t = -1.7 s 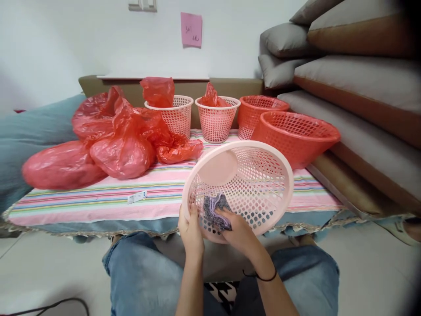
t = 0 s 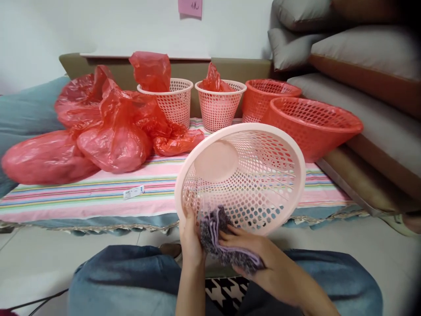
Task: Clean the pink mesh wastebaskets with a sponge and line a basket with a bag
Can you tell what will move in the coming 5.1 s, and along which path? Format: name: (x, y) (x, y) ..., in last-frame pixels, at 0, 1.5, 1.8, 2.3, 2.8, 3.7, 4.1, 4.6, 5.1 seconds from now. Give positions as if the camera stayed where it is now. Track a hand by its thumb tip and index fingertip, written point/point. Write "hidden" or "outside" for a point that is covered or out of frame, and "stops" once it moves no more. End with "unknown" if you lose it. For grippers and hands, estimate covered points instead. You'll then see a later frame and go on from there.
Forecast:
pink mesh wastebasket: hidden (229, 185) (229, 184) (228, 185) (232, 185) (239, 188) (229, 192) (231, 187) (238, 193)
gray and purple sponge cloth: (222, 241) (218, 175) (215, 175) (216, 176) (216, 191) (214, 206) (213, 215) (235, 201) (211, 186)
right hand: (232, 262)/(217, 240) (211, 188)/(207, 179) (210, 189)/(206, 178) (210, 188)/(205, 178) (220, 211)/(210, 195) unknown

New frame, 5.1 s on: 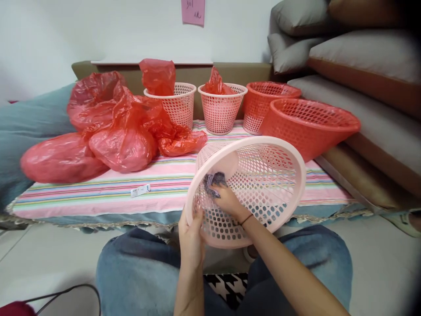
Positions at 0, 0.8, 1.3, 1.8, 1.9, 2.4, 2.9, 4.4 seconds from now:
pink mesh wastebasket: (241, 188) (237, 183) (235, 180) (244, 189) (244, 187) (235, 181) (229, 180) (238, 165)
gray and purple sponge cloth: (214, 183) (225, 192) (237, 201) (216, 182) (215, 182) (234, 249) (231, 243) hidden

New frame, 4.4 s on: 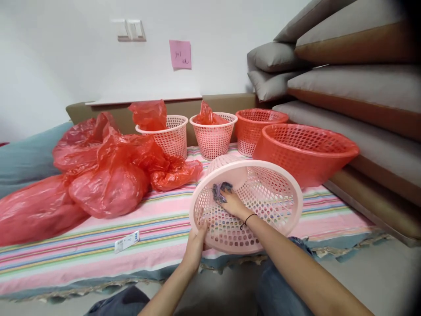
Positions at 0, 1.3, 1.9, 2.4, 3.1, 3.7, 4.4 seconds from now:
pink mesh wastebasket: (242, 202) (247, 201) (231, 193) (222, 184) (227, 175) (221, 180) (236, 184)
gray and purple sponge cloth: hidden (223, 193) (218, 224) (214, 216) (219, 229) (212, 203) (220, 183)
left hand: (207, 219)/(207, 212) (217, 228)/(217, 220) (197, 221)/(204, 216) (191, 211)/(200, 205) (182, 216)/(198, 206) (199, 198)/(204, 198) (198, 179)/(200, 162)

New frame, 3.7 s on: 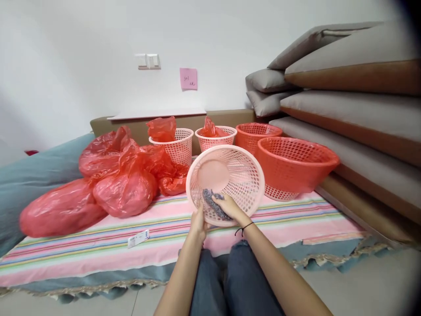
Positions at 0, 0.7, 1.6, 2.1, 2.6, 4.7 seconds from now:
pink mesh wastebasket: (223, 184) (235, 187) (225, 191) (221, 193) (235, 197) (234, 189)
gray and purple sponge cloth: (214, 204) (222, 188) (213, 194) (217, 210) (220, 197) (220, 203)
left hand: (204, 199)/(208, 200) (204, 182)/(206, 168) (202, 185)/(206, 174) (199, 187)/(198, 176) (210, 193)/(212, 183) (214, 184)/(213, 175)
right hand: (212, 195)/(211, 199) (219, 180)/(218, 182) (211, 204)/(209, 200) (215, 209)/(211, 206) (216, 200)/(213, 191) (219, 209)/(212, 196)

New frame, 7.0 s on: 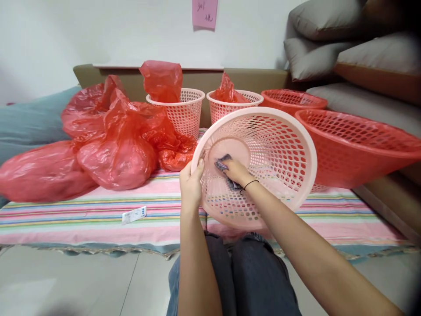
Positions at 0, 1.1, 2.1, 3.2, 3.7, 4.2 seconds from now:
pink mesh wastebasket: (249, 167) (257, 171) (245, 171) (249, 173) (247, 165) (246, 167)
gray and purple sponge cloth: (227, 170) (247, 184) (224, 185) (224, 172) (223, 180) (234, 225)
left hand: (205, 160)/(207, 158) (216, 161)/(217, 155) (202, 159)/(204, 156) (205, 158)/(207, 158) (206, 154)/(203, 148) (202, 159)/(199, 152)
right hand: (223, 172)/(218, 165) (240, 176)/(233, 167) (221, 184)/(216, 178) (219, 169)/(216, 163) (218, 178)/(215, 174) (230, 221)/(214, 207)

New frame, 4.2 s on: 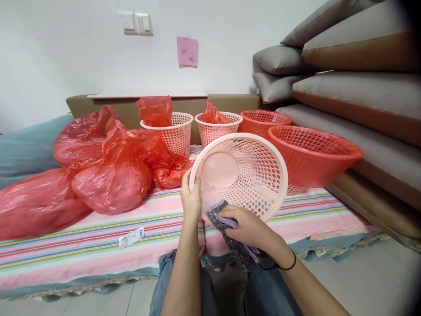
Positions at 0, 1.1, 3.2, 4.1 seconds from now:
pink mesh wastebasket: (236, 178) (227, 191) (239, 194) (235, 187)
gray and purple sponge cloth: (232, 232) (225, 196) hidden (233, 197)
left hand: (198, 175)/(194, 169) (198, 181)/(196, 177) (213, 193)/(214, 190) (203, 186)/(204, 189)
right hand: (228, 228)/(213, 218) (219, 195)/(213, 194) unknown

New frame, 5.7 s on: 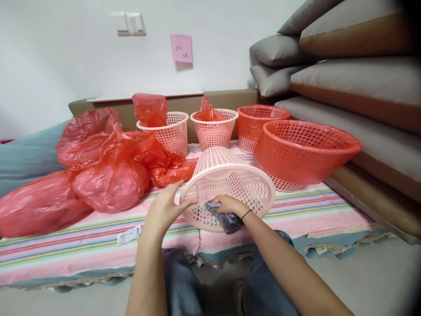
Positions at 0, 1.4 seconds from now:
pink mesh wastebasket: (225, 188) (221, 178)
right hand: (219, 212)/(209, 208) (209, 209)/(209, 206)

